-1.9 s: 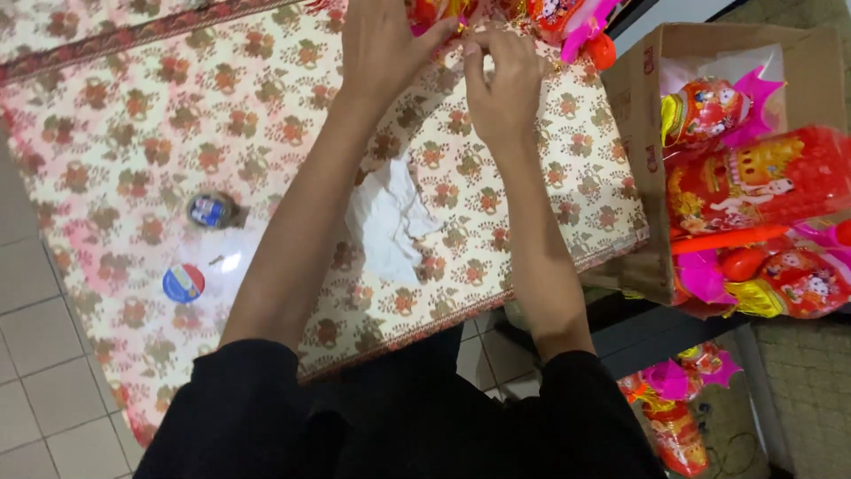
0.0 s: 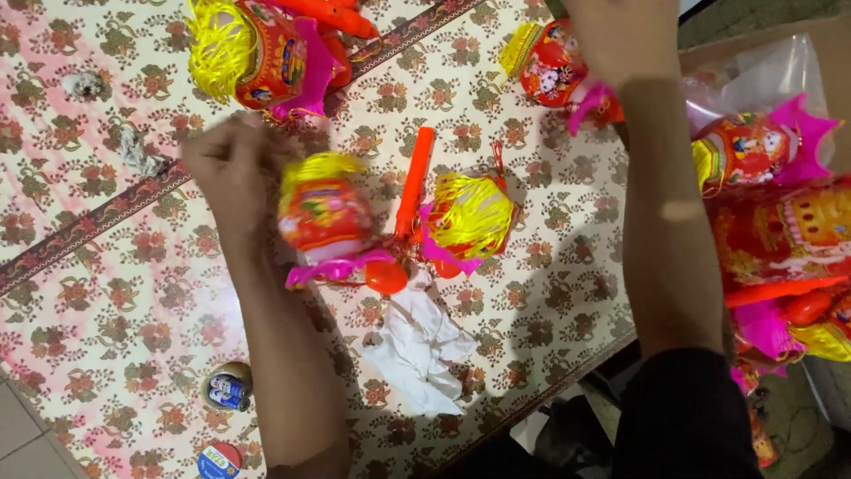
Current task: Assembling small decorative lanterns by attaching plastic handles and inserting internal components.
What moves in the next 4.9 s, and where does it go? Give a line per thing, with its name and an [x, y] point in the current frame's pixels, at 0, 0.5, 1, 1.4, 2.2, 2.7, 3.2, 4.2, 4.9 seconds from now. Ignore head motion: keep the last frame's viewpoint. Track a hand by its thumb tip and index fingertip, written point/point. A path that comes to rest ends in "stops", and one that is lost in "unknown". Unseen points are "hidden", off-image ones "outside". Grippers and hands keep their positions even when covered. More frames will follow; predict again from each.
round red lantern with pink top and yellow tassel: [326, 220] [342, 283] stops
red barrel lantern with gold band and yellow fringe: [259, 53] [259, 53] [273, 81] [309, 137] [306, 172] [292, 175] [306, 171] [343, 174] [383, 213]
red faceted lantern with pink top and yellow fringe: hidden hidden [381, 43] [431, 109] [413, 135] [477, 162] [523, 156] [492, 234] [486, 273]
small round red lantern with cartoon print: hidden hidden hidden hidden hidden [396, 109] [407, 125] stops
round red lantern with white cartoon face: [556, 67] [556, 67] [556, 67] [556, 67] [556, 67] [556, 67] [556, 67] [551, 173] [567, 191]
left hand: [261, 117]/[280, 153] [266, 84]/[133, 46] [296, 102]/[203, 60] [302, 159]/[288, 95] [298, 194]/[316, 131] [267, 191]/[289, 125] [277, 178]/[307, 128] [309, 167]/[319, 112] [365, 219]/[394, 146]

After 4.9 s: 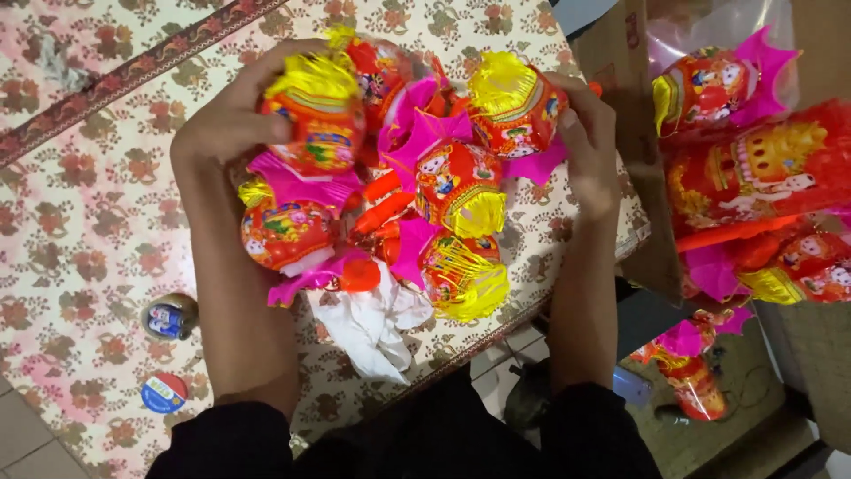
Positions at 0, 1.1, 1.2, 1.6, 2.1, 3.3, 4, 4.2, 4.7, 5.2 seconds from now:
round red lantern with pink top and yellow tassel: [289, 236] [289, 236] [289, 236] [289, 236] [274, 259] [191, 321] [233, 299] [213, 305] [163, 304] [112, 376]
red barrel lantern with gold band and yellow fringe: [314, 122] [317, 192] [315, 201] [302, 220] hidden hidden hidden hidden hidden hidden
round red lantern with white cartoon face: [516, 114] [498, 184] [497, 192] [466, 279] stops
orange plastic handle tube: hidden hidden hidden hidden hidden hidden [333, 332] [325, 340] [331, 349] [339, 302]
orange handle cap with string: hidden hidden hidden hidden hidden hidden [381, 330] [363, 300] [342, 296] [351, 271]
crumpled white tissue: [371, 321] [371, 321] [371, 321] [371, 321] [377, 313] hidden [374, 286] [383, 288] [390, 293] [396, 284]
left hand: [293, 128]/[331, 55] [343, 225]/[285, 135] [344, 240]/[283, 153] [333, 328]/[297, 228] [286, 370]/[230, 298] [175, 445]/[100, 362] [238, 339]/[199, 265] [237, 327]/[189, 263] [202, 300]/[204, 263] [314, 362]/[304, 328]
right hand: [563, 111]/[536, 82] [532, 196]/[539, 171] [529, 210]/[540, 167] [547, 315]/[546, 267] [344, 409]/[356, 375] [349, 302]/[358, 291] [337, 342]/[341, 312] [343, 318]/[344, 329] [328, 316]/[326, 332] [335, 301]/[332, 267]

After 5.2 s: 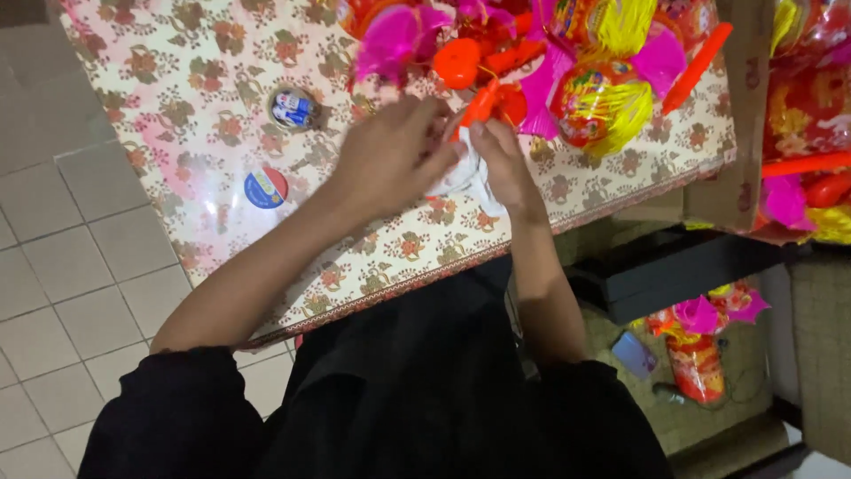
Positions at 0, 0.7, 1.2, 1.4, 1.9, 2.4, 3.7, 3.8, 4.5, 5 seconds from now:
orange plastic handle tube: [459, 134] [444, 145] [446, 145] [444, 139] [455, 132] [457, 139] [472, 147] [473, 145] [457, 153] [458, 150]
orange handle cap with string: [483, 102] [448, 104] [423, 106] [417, 100] [441, 96] [429, 100] [426, 101] [426, 95] [412, 94] [414, 92]
crumpled white tissue: [472, 177] [457, 188] [472, 204] [458, 185] [467, 200] [483, 172] [482, 211] [481, 204] [464, 190] [467, 187]
left hand: [456, 151]/[448, 124] [450, 123]/[459, 102] [435, 120]/[431, 106] [433, 108]/[423, 103] [443, 115]/[454, 84] [441, 113]/[430, 109] [431, 110]/[438, 88] [427, 103]/[431, 89] [410, 92]/[412, 94] [420, 95]/[420, 96]
right hand: [468, 120]/[455, 105] [457, 143]/[453, 162] [451, 156]/[430, 150] [444, 150]/[439, 132] [461, 153]/[444, 137] [452, 156]/[463, 128] [503, 169]/[483, 161] [493, 168]/[484, 157] [447, 185]/[474, 152] [462, 174]/[472, 153]

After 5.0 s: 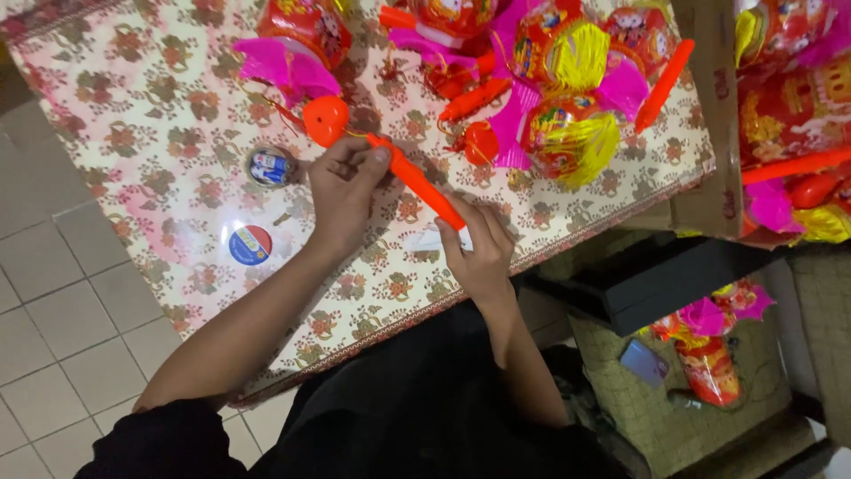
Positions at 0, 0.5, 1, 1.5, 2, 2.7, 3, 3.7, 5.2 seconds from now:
orange plastic handle tube: [431, 194] [441, 204] [461, 184] [410, 200] [210, 139] [347, 186] [390, 209] [403, 229] [371, 293]
orange handle cap with string: [380, 145] [353, 145] [404, 215] hidden hidden [328, 199] stops
crumpled white tissue: [437, 238] [467, 252] [437, 246] [471, 216] [437, 187] stops
blue and silver battery: [267, 173] [267, 173] [267, 173] [267, 173] [305, 147] [376, 100] [440, 199] [447, 241] hidden
left hand: [386, 148]/[388, 146] [369, 133]/[371, 145] [415, 186]/[385, 204] [426, 210]/[429, 205] [223, 132]/[245, 149] [360, 211]/[337, 176] [411, 230]/[374, 197] [424, 254]/[392, 219] [361, 326]/[375, 263]
right hand: [438, 217]/[445, 196] [446, 217]/[461, 223] [454, 226]/[470, 219] [485, 213]/[492, 184] [315, 175]/[304, 170] [368, 121]/[389, 99] [449, 202]/[467, 164] [451, 251]/[483, 243] [283, 177]/[251, 169]

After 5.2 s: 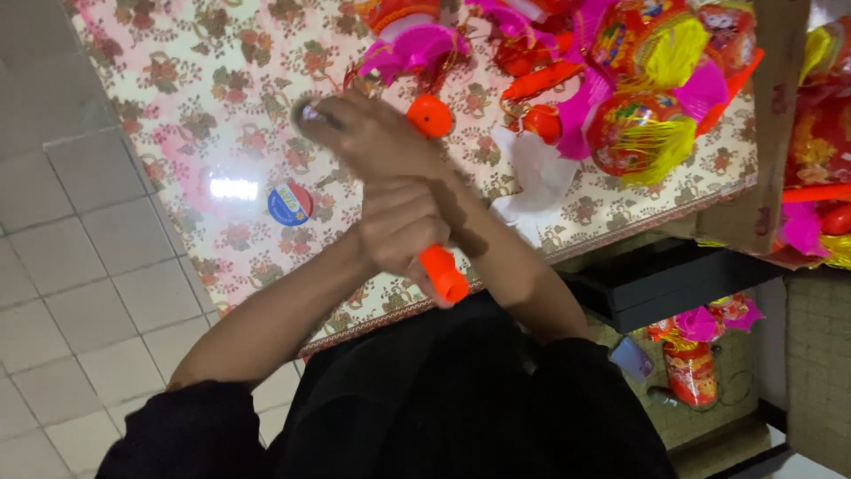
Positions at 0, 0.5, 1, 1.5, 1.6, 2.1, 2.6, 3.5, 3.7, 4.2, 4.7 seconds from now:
round red lantern with pink top and yellow tassel: [399, 13] [399, 13] [399, 13] [399, 13] [399, 13] [399, 13] [399, 13] [414, 47] [420, 42] [431, 64] [431, 64]
orange plastic handle tube: [443, 273] [449, 146] [481, 220] [472, 201] [471, 202] [418, 161] [425, 146] [435, 172] [435, 174] [427, 178] [432, 182]
orange handle cap with string: [446, 171] [446, 171] [446, 171] [446, 171] [446, 171] [446, 171] [460, 172] [487, 175] [480, 175] [460, 187] [454, 196]
blue and silver battery: [312, 114] [514, 105] [543, 239] [505, 235] [497, 230] hidden hidden [463, 171] [461, 172] hidden hidden
left hand: [439, 307]/[443, 240] [461, 165]/[464, 138] [496, 247]/[515, 212] [498, 245]/[512, 202] [495, 245]/[509, 204] [420, 156]/[436, 154] [442, 154]/[447, 136] [457, 181]/[471, 164] [459, 185]/[472, 167] [443, 192]/[449, 176] [447, 196]/[442, 190]
right hand: [333, 136]/[304, 122] [512, 100]/[546, 100] [550, 260]/[572, 242] [486, 252]/[515, 255] [479, 244]/[501, 242] [529, 205]/[522, 200] [431, 190]/[435, 182] [489, 179]/[506, 152] [484, 179]/[494, 156] [456, 184]/[460, 173] [453, 190]/[455, 183]

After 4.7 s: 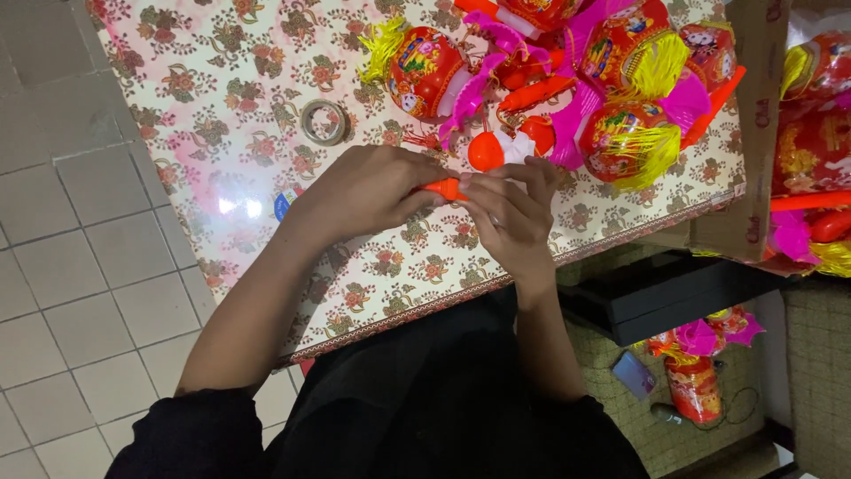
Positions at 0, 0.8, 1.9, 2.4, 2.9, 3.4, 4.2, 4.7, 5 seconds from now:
round red lantern with pink top and yellow tassel: [427, 75] [427, 75] [427, 75] [427, 75] [427, 75] [427, 75] [454, 94] stops
orange plastic handle tube: [435, 188] [451, 183] [437, 169] [445, 168] [453, 177] [454, 167] [459, 156] stops
orange handle cap with string: [456, 190] [477, 194] [485, 183] [499, 187] [495, 190] [501, 188] [512, 179] [533, 187] [528, 185]
left hand: [449, 199]/[445, 195] [451, 197]/[443, 168] [445, 187]/[429, 162] [459, 178]/[445, 159] [448, 153]/[447, 145] [464, 177]/[465, 150] [427, 123]/[429, 119] [439, 147]/[436, 105] [443, 144]/[447, 120]
right hand: [454, 195]/[457, 188] [465, 195]/[475, 179] [484, 190]/[489, 182] [486, 193]/[494, 180] [484, 195]/[493, 181] [490, 191]/[499, 178] [508, 190]/[522, 182] [521, 192]/[532, 183] [508, 189]/[524, 181]

